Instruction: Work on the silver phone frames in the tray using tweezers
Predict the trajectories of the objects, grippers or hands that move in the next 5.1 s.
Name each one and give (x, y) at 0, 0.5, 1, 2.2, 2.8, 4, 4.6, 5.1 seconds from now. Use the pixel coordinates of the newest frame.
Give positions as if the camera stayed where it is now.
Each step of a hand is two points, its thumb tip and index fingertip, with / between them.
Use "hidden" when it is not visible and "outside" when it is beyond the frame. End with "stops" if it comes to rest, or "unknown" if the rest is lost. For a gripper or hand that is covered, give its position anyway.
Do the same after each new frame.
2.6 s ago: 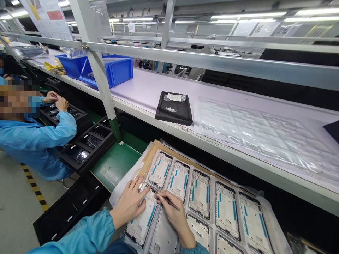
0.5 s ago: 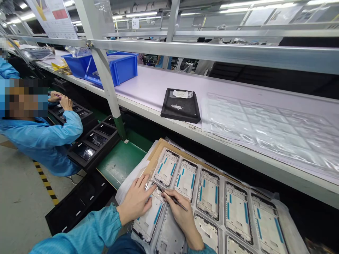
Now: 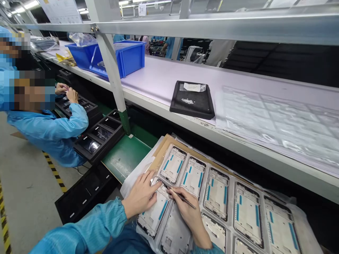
metal tweezers: (182, 198) (182, 198) (182, 199) (182, 200) (183, 206) (179, 201) (181, 203) (186, 200)
left hand: (153, 193)/(162, 184) (155, 193)/(162, 182) (158, 195)/(163, 182) (160, 195)/(164, 182) (161, 199)/(165, 185) (161, 199)/(166, 185) stops
right hand: (171, 192)/(168, 191) (171, 192)/(168, 192) (172, 193)/(171, 194) (172, 194)/(172, 193) (174, 201)/(173, 195) (174, 197)/(171, 190) (175, 198)/(171, 189) (175, 196)/(176, 193)

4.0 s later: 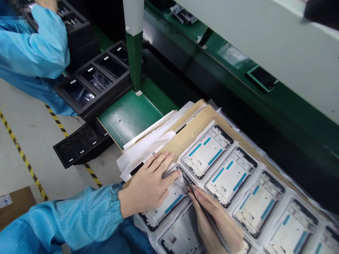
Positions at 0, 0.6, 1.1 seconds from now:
metal tweezers: (204, 210) (207, 214) (214, 209)

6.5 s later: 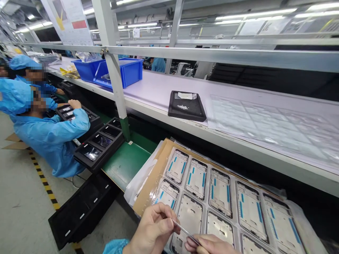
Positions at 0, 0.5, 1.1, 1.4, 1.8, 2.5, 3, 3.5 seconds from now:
metal tweezers: (191, 237) (212, 225) (187, 196) (187, 196) (188, 198) (188, 200) stops
left hand: (171, 221)/(169, 221) (171, 197)/(167, 190) (166, 198)/(170, 185) stops

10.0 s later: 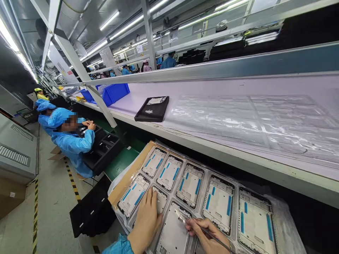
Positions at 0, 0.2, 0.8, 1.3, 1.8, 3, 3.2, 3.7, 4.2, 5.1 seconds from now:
metal tweezers: hidden (210, 234) (219, 236) (220, 232) (222, 232) (170, 202) (169, 204) (170, 207) (171, 209) (179, 208)
silver phone frame: (154, 210) (154, 210) (149, 217) (150, 216) (153, 206) (149, 222) stops
left hand: (155, 215)/(157, 192) (156, 217)/(157, 188) (158, 222)/(157, 189) (152, 200)/(150, 200) (136, 218)/(141, 225) (148, 199)/(155, 191) (148, 198)/(155, 192) (148, 201)/(157, 195) (154, 203)/(158, 194) (155, 203)/(159, 193)

